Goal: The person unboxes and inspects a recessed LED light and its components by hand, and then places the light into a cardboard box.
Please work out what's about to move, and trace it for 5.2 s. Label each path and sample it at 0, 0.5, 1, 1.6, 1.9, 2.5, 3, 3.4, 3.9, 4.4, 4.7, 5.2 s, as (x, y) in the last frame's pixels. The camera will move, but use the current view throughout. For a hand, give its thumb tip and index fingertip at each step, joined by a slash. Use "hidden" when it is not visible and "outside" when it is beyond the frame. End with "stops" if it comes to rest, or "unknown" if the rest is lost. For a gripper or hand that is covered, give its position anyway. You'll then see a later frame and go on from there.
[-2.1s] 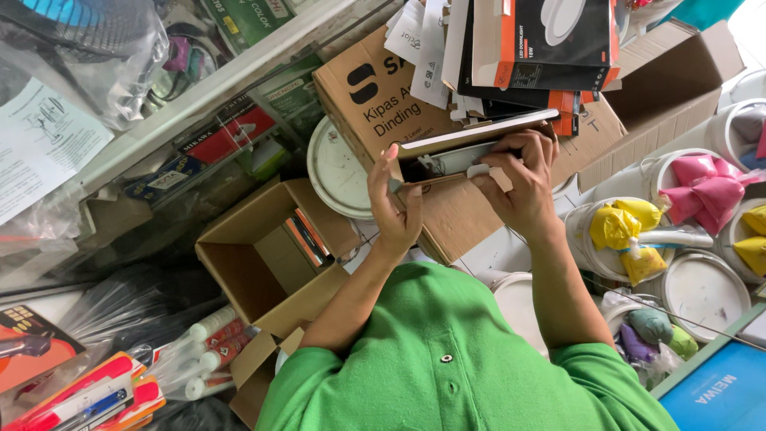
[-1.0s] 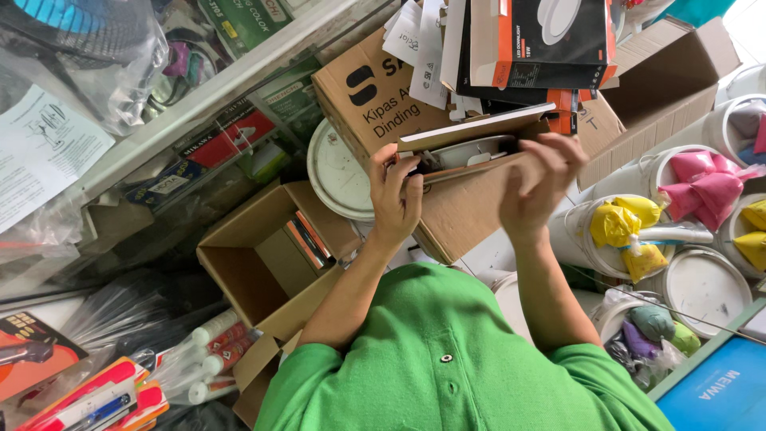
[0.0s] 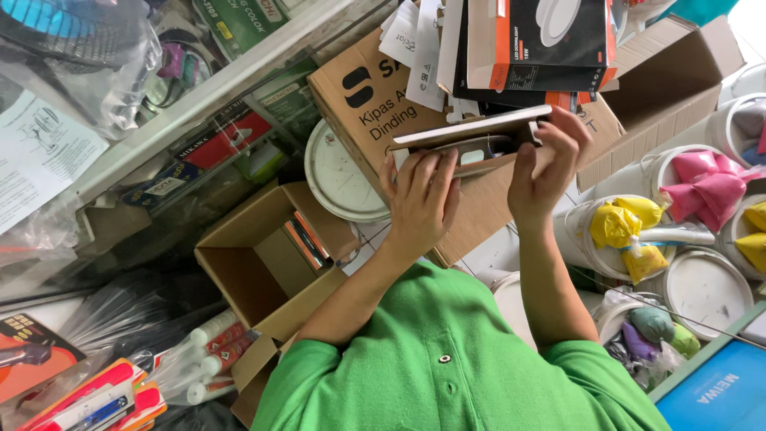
black and orange LED downlight box: (469, 144) (469, 146) (467, 146) (464, 150) (478, 157) (485, 160) (482, 157) (483, 155) (484, 155) (485, 162) stops
white round recessed LED light: (472, 148) (464, 157) (463, 161) (468, 163) (471, 165) (475, 170) (466, 165) (459, 164) (458, 166) (478, 165) (477, 167) hidden
left hand: (456, 182)/(452, 154) (449, 185)/(456, 171) (453, 188)/(457, 174) (453, 190)/(461, 174) (455, 188)/(463, 168) (470, 186)/(465, 169) (469, 191)/(468, 178) (459, 188)/(452, 177) (453, 183)/(446, 171) (457, 177)/(446, 171) (457, 180)/(446, 170) (446, 176)/(439, 166)
right hand: (530, 147)/(540, 138) (502, 149)/(493, 144) (505, 157)/(496, 159) (488, 171)/(460, 161) (506, 179)/(494, 156) (489, 172)/(492, 169) (485, 175)/(475, 170) (471, 188)/(464, 173) (466, 190)/(463, 167) (545, 168)/(532, 167) (542, 162)/(561, 150) (550, 180)/(555, 157)

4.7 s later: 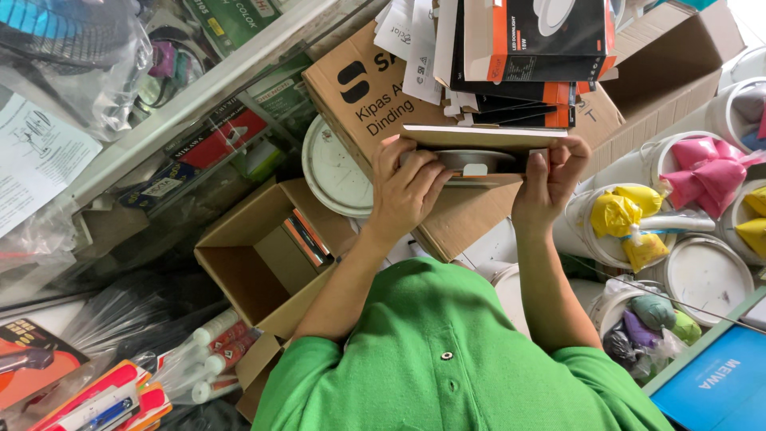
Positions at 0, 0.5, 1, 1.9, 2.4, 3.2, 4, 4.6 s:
black and orange LED downlight box: (479, 154) (478, 158) (470, 156) (466, 152) (467, 153) (467, 153) (462, 154) (471, 154)
left hand: (451, 173)/(441, 163) (441, 170)/(433, 159) (434, 167)/(417, 154) (461, 187)/(469, 168) (445, 180)/(403, 150) (425, 158)/(404, 118) (407, 168)/(415, 145) (419, 154)/(420, 141)
right hand: (537, 153)/(555, 141) (545, 170)/(550, 147) (530, 164)/(540, 154) (525, 159)/(535, 147) (526, 160)/(527, 159) (523, 163)/(525, 158) (485, 167)/(492, 152) (471, 167)/(484, 166)

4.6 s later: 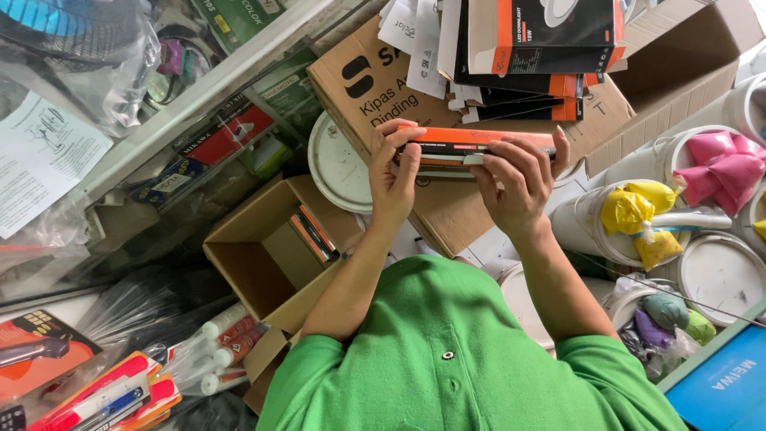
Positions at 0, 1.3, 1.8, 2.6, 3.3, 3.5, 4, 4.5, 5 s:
black and orange LED downlight box: (473, 147) (467, 147) (467, 148) (462, 147) (472, 147) (483, 156) (433, 174) (275, 247) (280, 248)
left hand: (420, 147)/(421, 134) (425, 161)/(414, 134) (425, 160)/(417, 133) (417, 146)/(414, 136) (400, 155)/(409, 121) (418, 179)/(384, 126) (337, 241)/(296, 221) (197, 371)/(159, 373) (226, 309)/(209, 316)
right hand: (473, 160)/(487, 159) (518, 155)/(510, 143) (528, 155)/(520, 151) (475, 160)/(486, 141) (512, 167)/(544, 141) (525, 174)/(563, 157) (432, 199)/(456, 147) (205, 279)/(135, 280) (228, 286)/(206, 251)

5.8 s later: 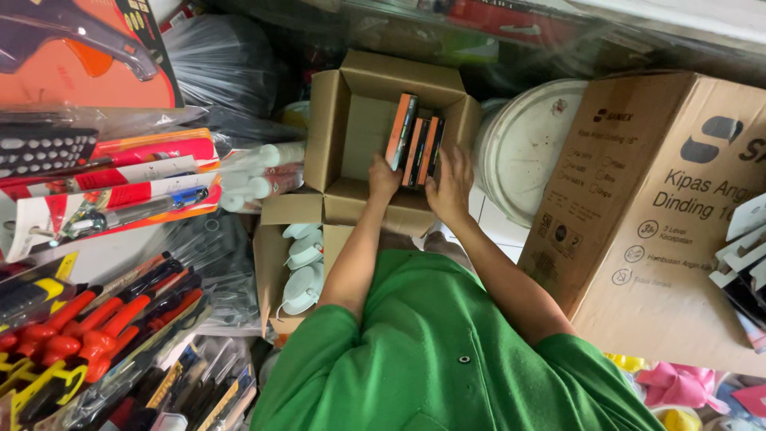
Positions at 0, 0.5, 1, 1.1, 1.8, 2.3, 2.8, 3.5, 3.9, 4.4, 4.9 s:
black and orange LED downlight box: (401, 132) (405, 142) (395, 135) (394, 134) (378, 131) stops
black and orange LED downlight box: outside outside outside outside outside outside outside outside outside outside (593, 179)
left hand: (405, 159)/(384, 145) (435, 171)/(394, 137) (418, 163)/(396, 134) (415, 155)/(399, 141) (422, 219)/(423, 194) (492, 266)/(504, 243) (650, 333)/(677, 322) outside outside outside outside/(765, 270)
right hand: (429, 180)/(442, 146) (433, 185)/(450, 150) (422, 184)/(442, 146) (422, 179)/(441, 144) (443, 222)/(444, 198) (534, 309)/(546, 281) (717, 383)/(755, 373) outside outside outside outside

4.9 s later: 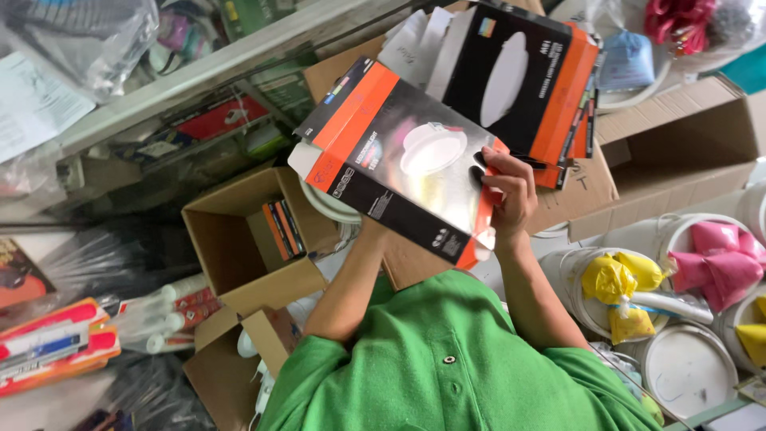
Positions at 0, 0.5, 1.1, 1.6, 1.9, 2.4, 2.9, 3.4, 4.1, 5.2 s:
black and orange LED downlight box: (407, 162) (348, 158) (357, 173) (371, 176) (377, 182) (403, 213) (404, 204) (402, 203) (367, 167) (377, 175)
left hand: (394, 173)/(391, 155) (314, 199)/(319, 195) (313, 206)/(319, 180) (287, 211)/(267, 170) (323, 251)/(303, 180) (313, 229)/(320, 199) (355, 215)/(342, 183) (336, 213)/(341, 172) (265, 174)/(282, 149) (305, 171)/(326, 153)
right hand: (474, 174)/(490, 175) (433, 204)/(421, 167) (447, 209)/(434, 178) (463, 195)/(460, 167) (472, 190)/(468, 161) (464, 216)/(485, 171) (446, 196)/(467, 165) (445, 193)/(466, 175) (449, 211)/(461, 168) (462, 205)/(466, 178)

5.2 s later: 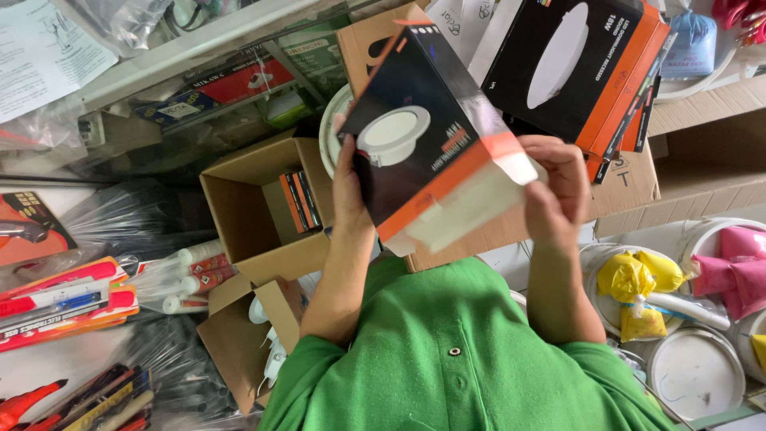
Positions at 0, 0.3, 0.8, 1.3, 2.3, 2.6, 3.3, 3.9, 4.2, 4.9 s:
black and orange LED downlight box: (425, 144) (412, 149) (446, 158) (463, 164) (471, 178) (464, 190) (465, 189) (466, 192) (466, 193) (458, 174)
left hand: (349, 136)/(371, 118) (353, 156)/(334, 124) (401, 174)/(349, 123) (394, 178)/(379, 133) (463, 180)/(438, 122) (443, 152)/(445, 126) (443, 143)/(446, 134) (444, 149)/(450, 137) (446, 150)/(455, 141) (403, 169)/(400, 165)
right hand: (531, 177)/(538, 148) (509, 178)/(535, 112) (489, 179)/(497, 157) (516, 189)/(560, 127) (462, 153)/(466, 132) (470, 148)/(468, 137) (469, 146)/(469, 136) (464, 146)/(471, 144) (459, 149)/(470, 149) (542, 113)/(551, 67)

